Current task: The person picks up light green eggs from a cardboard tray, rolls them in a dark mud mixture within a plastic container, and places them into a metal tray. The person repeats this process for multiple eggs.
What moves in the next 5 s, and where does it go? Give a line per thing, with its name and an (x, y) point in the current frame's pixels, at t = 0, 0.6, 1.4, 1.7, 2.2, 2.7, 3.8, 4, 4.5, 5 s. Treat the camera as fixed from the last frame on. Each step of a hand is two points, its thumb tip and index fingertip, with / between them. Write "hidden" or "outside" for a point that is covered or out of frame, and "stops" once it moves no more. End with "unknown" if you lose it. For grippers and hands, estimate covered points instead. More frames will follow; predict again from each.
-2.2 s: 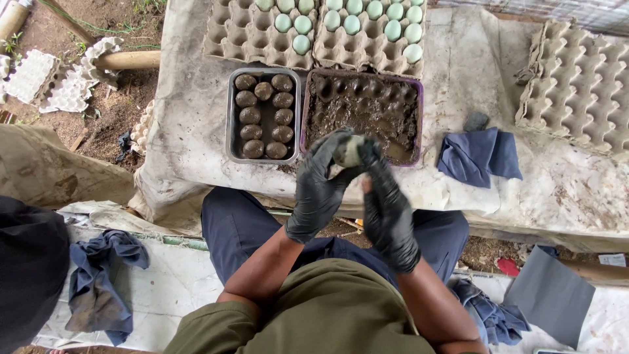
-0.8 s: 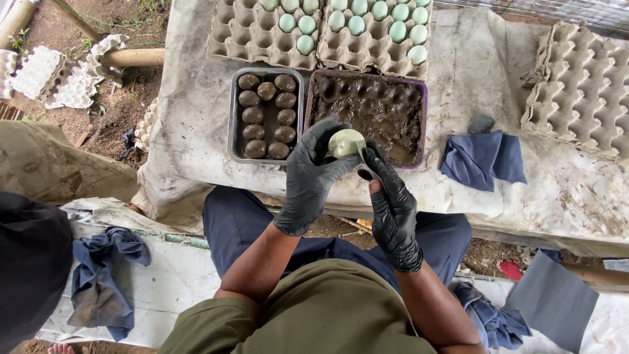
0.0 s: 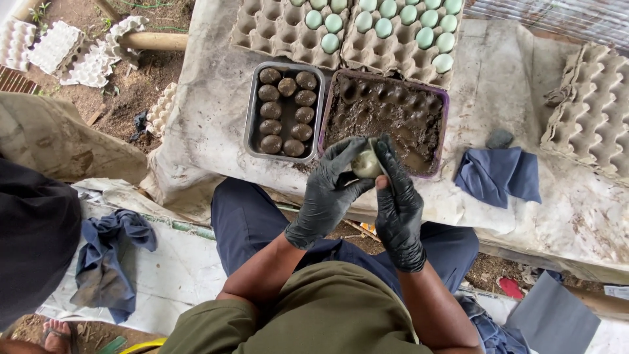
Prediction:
light green egg: (367, 163) (373, 161) (367, 155) (377, 160) (377, 160) (375, 156) (371, 146) (376, 168) (367, 154) (377, 156)
small gray sandpaper piece: (377, 158) (391, 160) (382, 161) (394, 165) (394, 156) (386, 149) (379, 158) (393, 155) (385, 153) (401, 161)
left hand: (375, 178)/(363, 138) (380, 182)/(369, 140) (371, 177)/(357, 136) (381, 180)/(370, 138) (385, 184)/(374, 137) (381, 178)/(365, 135) (378, 167)/(365, 125) (388, 187)/(375, 144) (378, 172)/(358, 133) (391, 176)/(373, 135)
right hand: (378, 169)/(380, 147) (394, 169)/(392, 146) (383, 179)/(388, 155) (391, 179)/(397, 155) (399, 169)/(395, 142) (394, 167)/(398, 144) (378, 179)/(383, 155) (397, 169)/(394, 155) (384, 181)/(391, 160) (400, 170)/(403, 149)

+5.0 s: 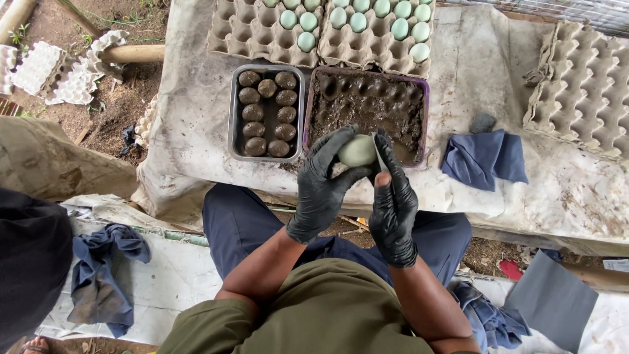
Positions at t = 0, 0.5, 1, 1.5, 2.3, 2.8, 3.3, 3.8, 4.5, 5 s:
light green egg: (357, 151) (354, 155) (366, 162) (361, 156) (355, 150) (350, 146) (362, 154) (353, 146) (355, 151) (362, 163)
small gray sandpaper piece: (379, 154) (363, 149) (382, 156) (381, 154) (370, 163) (369, 162) (382, 144) (365, 158) (378, 153) (372, 146)
left hand: (372, 171)/(350, 131) (372, 168)/(354, 141) (373, 181)/(360, 144) (367, 172)/(353, 138) (358, 162)/(352, 128) (360, 164)/(341, 129) (375, 169)/(354, 134) (370, 165)/(348, 126) (367, 174)/(355, 125) (378, 183)/(363, 144)
right hand: (378, 164)/(380, 142) (364, 165)/(363, 134) (386, 164)/(381, 139) (383, 165)/(376, 144) (367, 175)/(375, 151) (367, 176)/(366, 154) (386, 164)/(382, 146) (364, 170)/(367, 144) (381, 167)/(383, 144) (376, 156)/(370, 138)

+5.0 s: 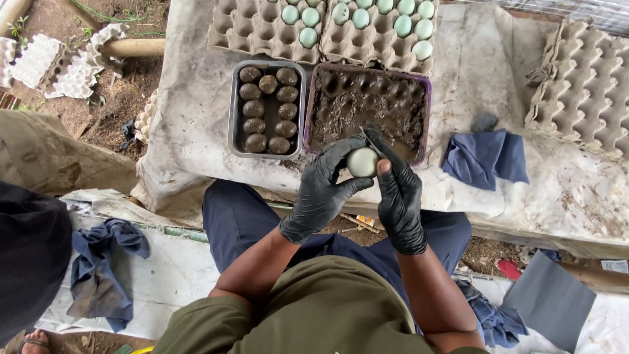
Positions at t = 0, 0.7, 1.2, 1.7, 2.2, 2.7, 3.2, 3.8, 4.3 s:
light green egg: (363, 162) (300, 117) (263, 67) (261, 13) (267, 11) stops
light green egg: (422, 51) (422, 51) (422, 51) (422, 51) (422, 51) (422, 51) (422, 51) (415, 53) (437, 26)
small gray sandpaper piece: (372, 145) (394, 158) (470, 142) (469, 134) (466, 131) (468, 133) (467, 130) stops
left hand: (378, 182)/(364, 143) (311, 130)/(292, 101) (269, 61)/(258, 56) (266, 14)/outside (264, 18)/outside (261, 15)/outside (369, 16)/outside (411, 53)/(420, 45) (428, 23)/(433, 18)
right hand: (376, 155)/(371, 137) (404, 177)/(403, 168) (479, 141)/(478, 140) (475, 142)/(476, 133) (473, 135)/(471, 128) (472, 136)/(469, 129) (470, 135)/(468, 126) (470, 135)/(469, 126) (466, 138)/(467, 127)

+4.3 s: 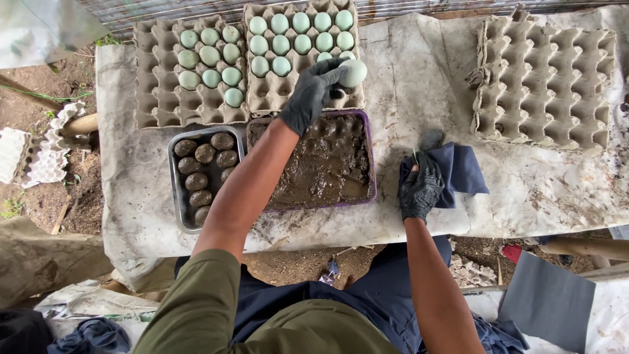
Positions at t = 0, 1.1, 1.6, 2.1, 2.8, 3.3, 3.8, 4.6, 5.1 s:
light green egg: (352, 73) (292, 194) (311, 253) (283, 253) (275, 249) (292, 264) (277, 245) (274, 244) (279, 262)
small gray sandpaper piece: (415, 158) (434, 171) (313, 260) (282, 270) (294, 252) (301, 241) (265, 283) (268, 271) (282, 246)
left hand: (343, 72)/(349, 62) (277, 190)/(293, 166) (298, 235)/(304, 209) (257, 242)/(258, 212) (251, 237)/(250, 208) (264, 244)/(259, 214) (254, 232)/(246, 206) (250, 230)/(245, 203) (279, 253)/(269, 221)
right hand: (418, 165)/(419, 153) (433, 171)/(439, 162) (320, 284)/(316, 266) (282, 287)/(282, 256) (276, 301)/(269, 261) (310, 257)/(306, 224) (266, 300)/(262, 266) (272, 294)/(265, 256) (292, 263)/(283, 237)

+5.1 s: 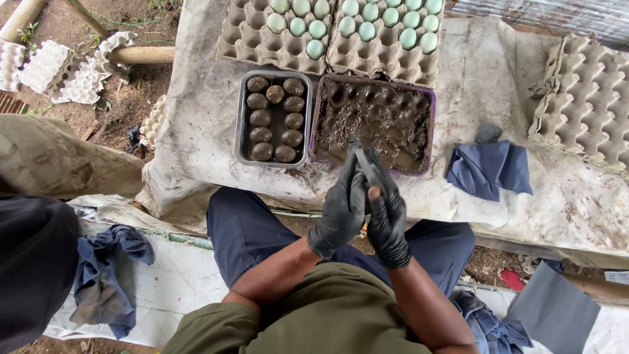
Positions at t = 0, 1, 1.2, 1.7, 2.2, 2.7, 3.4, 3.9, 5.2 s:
light green egg: (360, 183) (352, 159) (359, 172) (356, 163) (368, 173) (358, 156) (361, 149) (355, 156) (367, 167)
small gray sandpaper piece: (367, 168) (367, 157) (367, 155) (364, 164) (373, 155) (351, 168) (399, 150) (403, 160) (368, 152)
left hand: (364, 173)/(359, 143) (343, 138)/(357, 133) (343, 147)/(349, 116) (343, 138)/(355, 119) (355, 146)/(352, 119) (341, 131)/(335, 104) (352, 132)/(362, 126) (345, 133)/(363, 137) (353, 143)/(358, 118)
right hand: (374, 185)/(367, 162) (350, 197)/(346, 169) (371, 171)/(369, 144) (359, 182)/(363, 158) (381, 168)/(373, 149) (354, 198)/(349, 166) (418, 166)/(411, 159) (420, 174)/(414, 162) (377, 172)/(372, 145)

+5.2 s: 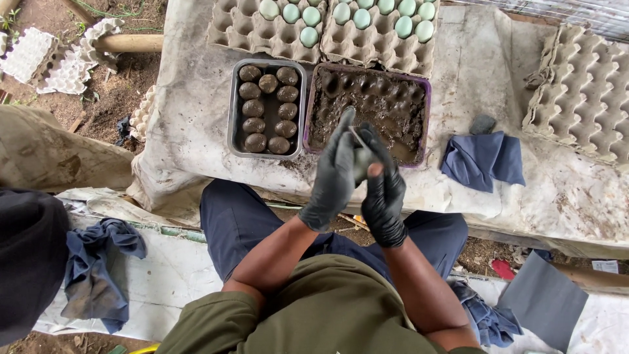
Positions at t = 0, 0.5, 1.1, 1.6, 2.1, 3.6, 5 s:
light green egg: (361, 159) (346, 137) (360, 152) (352, 167) (367, 169) (355, 149) (353, 152)
small gray sandpaper piece: (362, 145) (397, 153) (378, 154) (355, 160) (374, 144) (375, 152) hidden
left hand: (346, 135)/(350, 110) (339, 120)/(347, 117) (368, 160)/(356, 133) (374, 178)/(369, 142) (384, 191)/(373, 146) (366, 169)/(349, 129) (377, 172)/(358, 142)
right hand: (371, 164)/(365, 137) (414, 166)/(409, 151) (380, 161)/(384, 142) (357, 166)/(354, 143) (376, 140)/(370, 127) (374, 167)/(370, 144) (367, 186)/(362, 161)

